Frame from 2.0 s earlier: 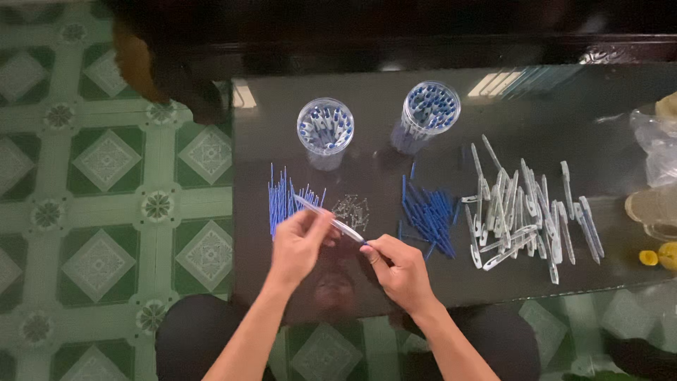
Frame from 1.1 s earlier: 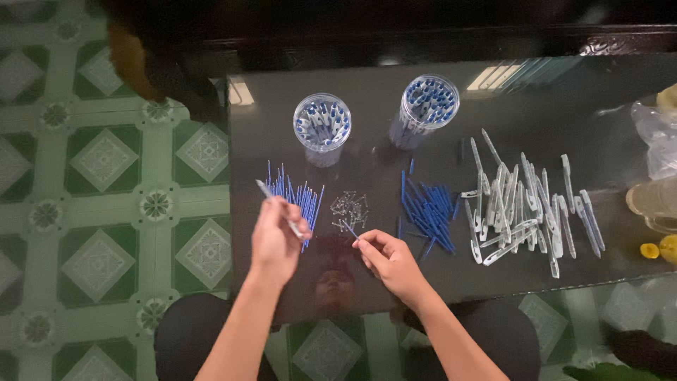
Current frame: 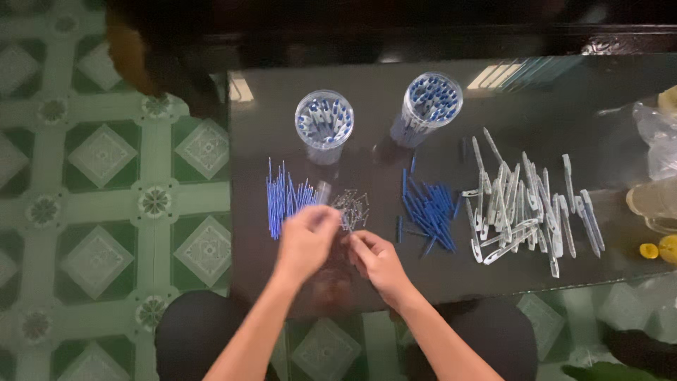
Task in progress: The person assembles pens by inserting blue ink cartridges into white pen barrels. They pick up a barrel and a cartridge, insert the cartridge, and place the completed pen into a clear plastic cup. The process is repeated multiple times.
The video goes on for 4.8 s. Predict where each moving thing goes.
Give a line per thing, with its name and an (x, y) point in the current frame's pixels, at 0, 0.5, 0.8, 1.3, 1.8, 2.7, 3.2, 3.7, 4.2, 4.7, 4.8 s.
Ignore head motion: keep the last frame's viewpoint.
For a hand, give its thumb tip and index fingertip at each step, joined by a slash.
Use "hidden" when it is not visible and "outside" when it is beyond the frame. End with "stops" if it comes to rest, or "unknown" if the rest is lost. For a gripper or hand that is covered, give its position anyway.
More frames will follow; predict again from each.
clear white pen barrel: (320, 201) (275, 185) (280, 191) (350, 216) (427, 209) (523, 205) hidden hidden hidden hidden hidden
clear white pen barrel: hidden hidden hidden hidden hidden hidden hidden hidden (349, 195) (336, 209) (334, 212)
thin blue ink cartridge: (328, 216) (289, 209) (291, 210) hidden hidden hidden hidden hidden hidden hidden hidden
left hand: (342, 214)/(340, 213) (296, 193)/(297, 193) (294, 203)/(287, 198) (355, 234)/(358, 233) (304, 144)/(308, 146) (311, 116)/(309, 109) (304, 117)/(310, 124) (308, 107)/(309, 112) (351, 228)/(349, 222) (358, 233)/(355, 212) (355, 234)/(357, 214)
right hand: (353, 237)/(344, 242) (361, 239)/(350, 235) (396, 216)/(391, 208) (359, 243)/(355, 236) (412, 225)/(419, 218) (519, 216)/(534, 207) (521, 198)/(519, 195) (514, 200)/(510, 197) (372, 250)/(366, 241) (364, 241)/(357, 262) (365, 242)/(359, 264)

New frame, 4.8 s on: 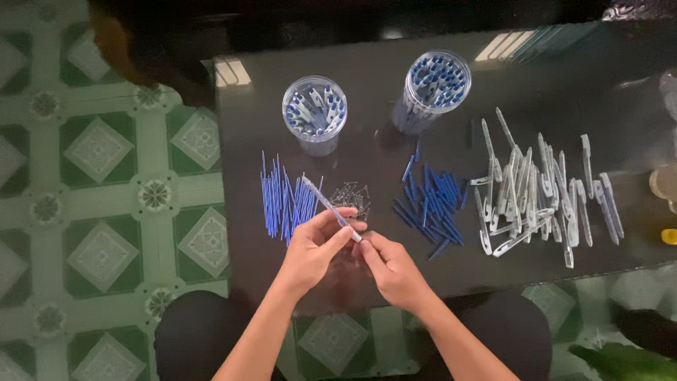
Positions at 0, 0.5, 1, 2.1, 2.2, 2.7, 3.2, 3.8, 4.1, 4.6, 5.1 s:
clear white pen barrel: (331, 208) (328, 222) (326, 228) (329, 225) (328, 226) (321, 219) (308, 210) (283, 198) (255, 199) (289, 190) (270, 181)
thin blue ink cartridge: hidden hidden hidden hidden hidden hidden hidden (345, 221) (344, 218) (341, 225) (287, 206)
dark blue pen plunger tube: hidden hidden hidden hidden hidden (366, 234) (362, 225) (372, 235) (368, 235) (358, 244) (400, 218)
left hand: (353, 233)/(356, 210) (356, 242)/(361, 226) (357, 237)/(359, 234) (351, 227)/(360, 237) (350, 227)/(364, 227) (353, 232)/(357, 225) (337, 221)/(342, 214) (311, 206)/(317, 204) (270, 199)/(274, 208) (330, 209)/(317, 225) (297, 198)/(271, 213)
right hand: (364, 240)/(360, 263) (370, 238)/(363, 245) (365, 240)/(359, 252) (360, 244)/(362, 240) (363, 242)/(363, 238) (369, 232)/(363, 250) (370, 230)/(367, 228) (366, 236)/(361, 235) (365, 235)/(360, 236) (354, 241)/(347, 242) (385, 217)/(386, 216)

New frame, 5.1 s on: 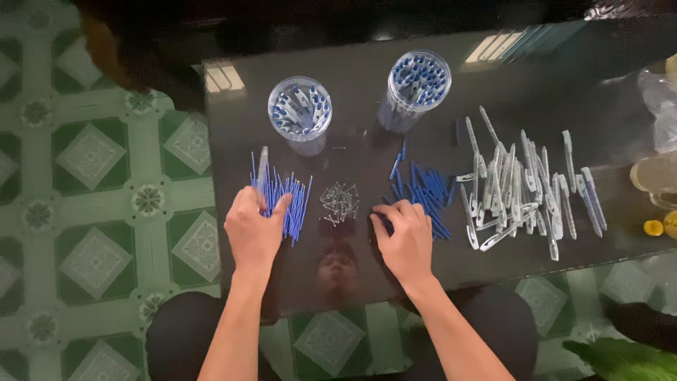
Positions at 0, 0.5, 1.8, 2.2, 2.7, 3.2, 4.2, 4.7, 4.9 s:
clear white pen barrel: (260, 182) (358, 227) hidden hidden hidden hidden hidden hidden hidden
clear white pen barrel: hidden hidden hidden hidden hidden hidden (310, 219) (291, 209) (294, 211)
dark blue pen plunger tube: hidden hidden hidden hidden hidden hidden (357, 238) (372, 224) (375, 229)
small metal spring: (338, 148) (338, 148) (338, 148) (323, 143) (260, 165) hidden hidden hidden hidden
left hand: (287, 198)/(262, 213) (346, 237)/(354, 246) (290, 203)/(297, 205) (262, 197)/(271, 199) (234, 195)/(253, 214) (230, 188)/(245, 203) (306, 209)/(317, 217) (284, 200)/(296, 209) (291, 202)/(302, 211)
right hand: (375, 215)/(376, 214) (367, 229)/(355, 222) (389, 186)/(389, 181) (345, 142)/(348, 145) (335, 152)/(333, 154) (299, 113)/(300, 113) (366, 242)/(361, 236) (390, 231)/(392, 219) (371, 226)/(361, 211)

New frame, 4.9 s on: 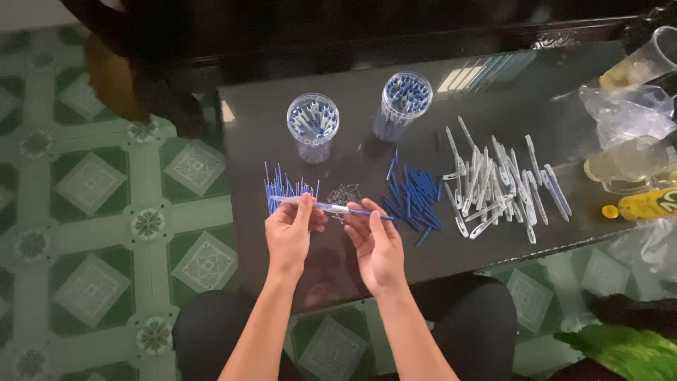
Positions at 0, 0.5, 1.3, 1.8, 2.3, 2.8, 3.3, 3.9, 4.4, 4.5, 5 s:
clear white pen barrel: (309, 203) (276, 200) (314, 193) (219, 199) (220, 200) (220, 201) (239, 192) (377, 244) (487, 174) hidden hidden
thin blue ink cartridge: (344, 211) (354, 205) (372, 221) (339, 216) (304, 235) (293, 216) hidden hidden hidden hidden hidden
dark blue pen plunger tube: (379, 216) (392, 207) (405, 228) (365, 225) (313, 265) (331, 270) (350, 275) hidden hidden hidden hidden
left hand: (306, 195)/(315, 203) (264, 191)/(280, 198) (321, 196)/(322, 191) (219, 194)/(220, 191) (219, 195)/(220, 194) (219, 196)/(220, 195) (242, 189)/(246, 184) (376, 259)/(373, 257) (344, 229)/(344, 221) (342, 232)/(344, 231) (367, 250)/(353, 271)
right hand: (375, 213)/(366, 202) (393, 205)/(381, 198) (406, 223)/(395, 220) (358, 220)/(346, 216) (313, 261)/(295, 247) (306, 234)/(285, 216) (345, 273)/(335, 258) (378, 237)/(378, 238) (485, 164)/(489, 164) (485, 159)/(486, 158) (316, 111)/(317, 105)

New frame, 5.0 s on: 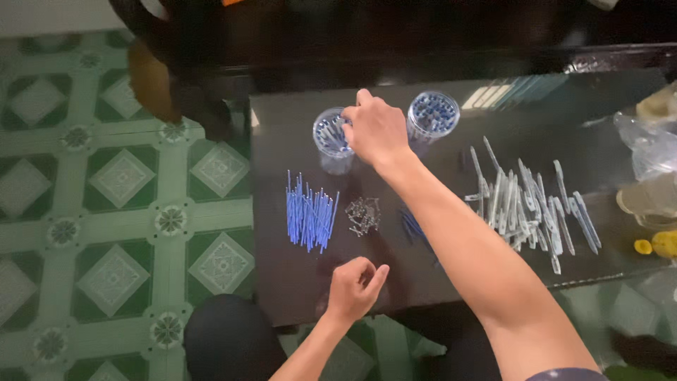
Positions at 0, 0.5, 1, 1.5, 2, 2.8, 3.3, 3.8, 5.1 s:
clear white pen barrel: hidden hidden (373, 161) (358, 234) (345, 225) (342, 223) (345, 223) (339, 220) hidden
thin blue ink cartridge: hidden hidden hidden hidden (365, 222) (367, 220) (383, 216) (404, 208) (383, 217)
dark blue pen plunger tube: hidden hidden hidden hidden (403, 218) (405, 217) (411, 216) (446, 208) (417, 210)
left hand: (386, 267)/(370, 286) (384, 262)/(370, 283) (338, 236)/(339, 224) (340, 236)/(344, 234) (322, 222)/(329, 228) (323, 220)/(327, 226) (328, 221)/(332, 230) (318, 216)/(325, 228) (350, 232)/(350, 233)
right hand: (345, 125)/(346, 119) (342, 108)/(349, 116) (420, 159)/(411, 164) (396, 233)/(392, 230) (419, 218)/(414, 213) (409, 217)/(396, 215) (409, 220)/(397, 211) (447, 211)/(435, 198) (419, 209)/(407, 208)

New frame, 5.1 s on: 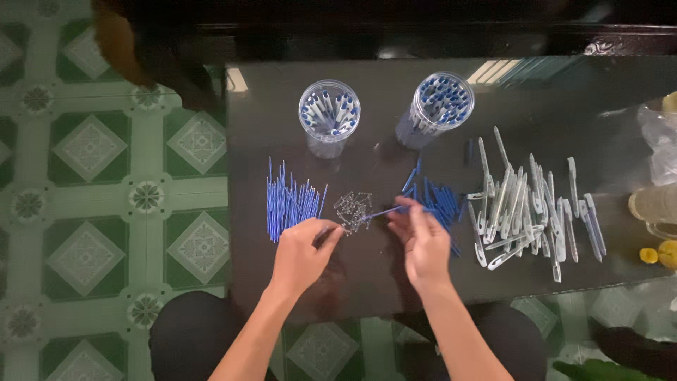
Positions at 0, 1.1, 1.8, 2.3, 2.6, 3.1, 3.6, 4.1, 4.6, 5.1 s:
clear white pen barrel: hidden hidden (343, 253) (541, 226) hidden hidden hidden hidden hidden hidden
clear white pen barrel: hidden hidden hidden hidden hidden hidden (393, 237) (332, 238) (325, 235) (327, 236)
thin blue ink cartridge: (378, 214) (297, 227) hidden hidden hidden hidden hidden hidden hidden hidden
dark blue pen plunger tube: (417, 208) (302, 272) (427, 234) hidden hidden hidden hidden hidden hidden hidden
left hand: (340, 231)/(341, 231) (260, 198)/(264, 198) (322, 231)/(334, 226) (341, 221)/(343, 206) (318, 110)/(323, 104) (331, 92)/(327, 88) (362, 259)/(361, 262) (329, 229)/(337, 229) (316, 219)/(325, 226) (323, 223)/(328, 237)
right hand: (419, 207)/(406, 205) (298, 267)/(294, 251) (417, 240)/(420, 235) (526, 229)/(532, 228) (535, 222)/(543, 217) (532, 216)/(537, 215) (389, 247)/(373, 248) (362, 257)/(361, 281) (364, 256)/(362, 260) (360, 257)/(351, 258)

